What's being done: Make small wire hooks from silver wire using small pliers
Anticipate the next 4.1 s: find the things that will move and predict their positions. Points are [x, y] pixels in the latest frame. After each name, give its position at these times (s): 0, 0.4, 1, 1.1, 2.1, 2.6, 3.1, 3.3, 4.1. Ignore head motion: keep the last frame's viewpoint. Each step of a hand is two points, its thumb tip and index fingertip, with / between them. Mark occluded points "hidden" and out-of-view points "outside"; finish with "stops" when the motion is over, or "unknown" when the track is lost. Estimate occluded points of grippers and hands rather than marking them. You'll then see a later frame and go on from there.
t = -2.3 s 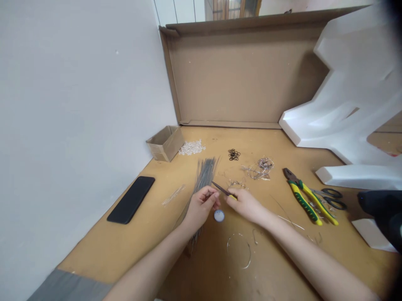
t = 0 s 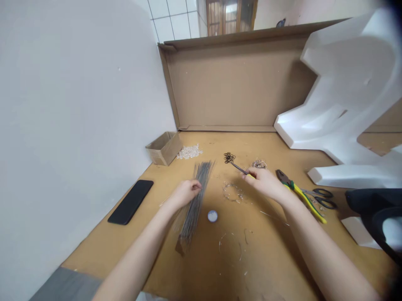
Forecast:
left hand: [199, 189]/[202, 192] [218, 195]/[221, 200] [179, 184]/[180, 186] unknown

